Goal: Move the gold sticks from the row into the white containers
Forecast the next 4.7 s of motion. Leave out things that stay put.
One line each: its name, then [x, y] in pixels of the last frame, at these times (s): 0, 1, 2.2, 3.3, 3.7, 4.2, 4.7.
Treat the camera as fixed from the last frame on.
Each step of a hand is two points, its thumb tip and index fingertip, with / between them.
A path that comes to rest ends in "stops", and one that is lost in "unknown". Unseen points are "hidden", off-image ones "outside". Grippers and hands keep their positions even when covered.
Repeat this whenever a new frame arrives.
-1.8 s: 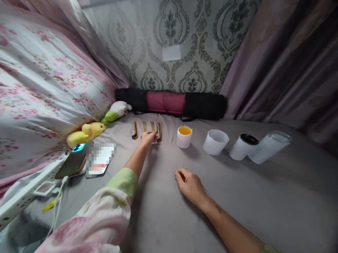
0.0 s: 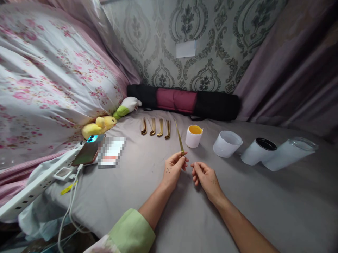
bent gold stick: [179, 137] [202, 148] [203, 151] [200, 161] [207, 152] [209, 159] [213, 165]
left hand: [186, 157]/[187, 152] [196, 173]/[203, 170] [196, 176]/[202, 179] [197, 176]/[199, 172] [194, 174]/[196, 170] [195, 176]/[196, 171] [196, 179]/[197, 174]
right hand: [195, 163]/[191, 166] [206, 159]/[200, 160] [202, 161]/[200, 162] [203, 161]/[200, 161] [202, 162]/[199, 161] [204, 164]/[201, 163] [229, 156]/[220, 157]

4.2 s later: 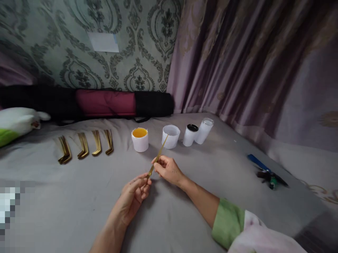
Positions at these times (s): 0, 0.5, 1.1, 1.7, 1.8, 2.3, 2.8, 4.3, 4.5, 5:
bent gold stick: [158, 157] [162, 160] [163, 164] [181, 152] [191, 146] [225, 119] [227, 110] [210, 122] stops
right hand: [155, 164]/[152, 164] [171, 147]/[166, 150] [184, 143]/[180, 146] [204, 134]/[201, 138] [215, 129]/[211, 134] [254, 102]/[249, 107] [252, 90]/[244, 96] [212, 115]/[212, 120] [212, 115]/[210, 119] [212, 115]/[210, 117]

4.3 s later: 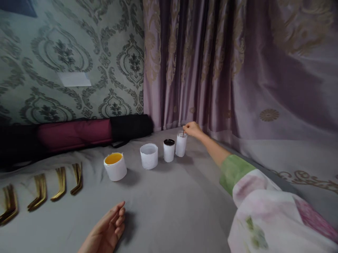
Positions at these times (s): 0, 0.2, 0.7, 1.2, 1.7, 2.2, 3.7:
left hand: [122, 212]/[125, 203] [121, 212]/[125, 203] [121, 212]/[124, 203] [121, 212]/[124, 203] [121, 212]/[124, 203] [119, 208]/[121, 203] [94, 192]/[94, 190]
right hand: [183, 127]/[184, 132] [183, 127]/[183, 130] [184, 127]/[183, 129] [187, 124]/[186, 126] [195, 119]/[191, 124] [169, 144]/[171, 152] [135, 188]/[135, 199]

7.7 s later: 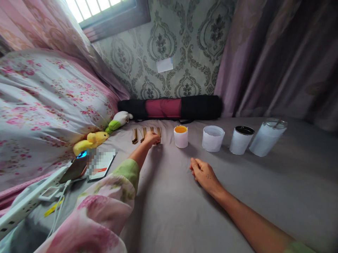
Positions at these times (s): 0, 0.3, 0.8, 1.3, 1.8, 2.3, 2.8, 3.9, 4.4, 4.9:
bent gold stick: hidden [162, 134] [165, 138] [166, 142] [166, 144] [165, 141] [165, 134] [198, 143] [205, 149] [203, 155]
left hand: [161, 138]/[160, 139] [164, 139]/[163, 138] [168, 145]/[167, 142] [171, 152]/[172, 149] [172, 153]/[173, 151] [171, 152]/[173, 149] [175, 154]/[176, 150] [185, 167]/[192, 161] [187, 169]/[194, 164] [186, 169]/[192, 168]
right hand: [192, 159]/[191, 170] [192, 159]/[191, 170] [192, 160]/[191, 170] [191, 159]/[191, 170] [192, 159]/[191, 169] [193, 158]/[190, 166] [194, 159]/[190, 163] [198, 158]/[194, 157] [204, 160]/[199, 155] [202, 160]/[198, 156]

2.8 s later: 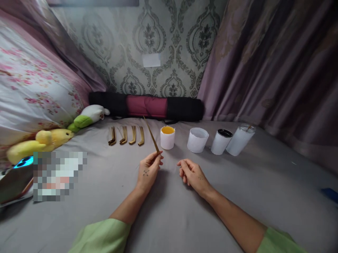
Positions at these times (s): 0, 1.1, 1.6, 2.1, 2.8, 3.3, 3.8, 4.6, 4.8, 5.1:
bent gold stick: [152, 135] [187, 145] [193, 151] [191, 157] [191, 157] [195, 155] [195, 157] [196, 161] stops
left hand: [162, 157]/[163, 152] [174, 170]/[180, 164] [175, 172]/[182, 166] [174, 172]/[180, 170] [173, 170]/[178, 167] [173, 163]/[177, 163] [176, 167]/[180, 167] [179, 170]/[181, 171] stops
right hand: [182, 161]/[177, 166] [186, 160]/[182, 160] [192, 162]/[187, 157] [190, 162]/[186, 158] [188, 158]/[185, 159] [190, 157]/[187, 158] [189, 158]/[187, 159] [221, 148]/[216, 151] [221, 149]/[216, 152] [224, 148]/[220, 152]

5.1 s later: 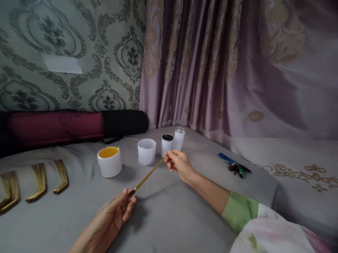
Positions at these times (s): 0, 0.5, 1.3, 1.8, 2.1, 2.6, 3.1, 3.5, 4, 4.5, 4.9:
bent gold stick: [148, 175] [177, 144] [195, 117] [189, 117] [186, 121] [185, 126] [184, 127] stops
right hand: [169, 151]/[167, 155] [194, 128]/[193, 131] [208, 101]/[207, 105] [201, 99]/[198, 103] [194, 105]/[192, 109] [187, 114]/[186, 118] [184, 121]/[184, 124] [184, 124]/[183, 127] [184, 124]/[184, 127] [185, 122]/[184, 127] [187, 122]/[184, 127]

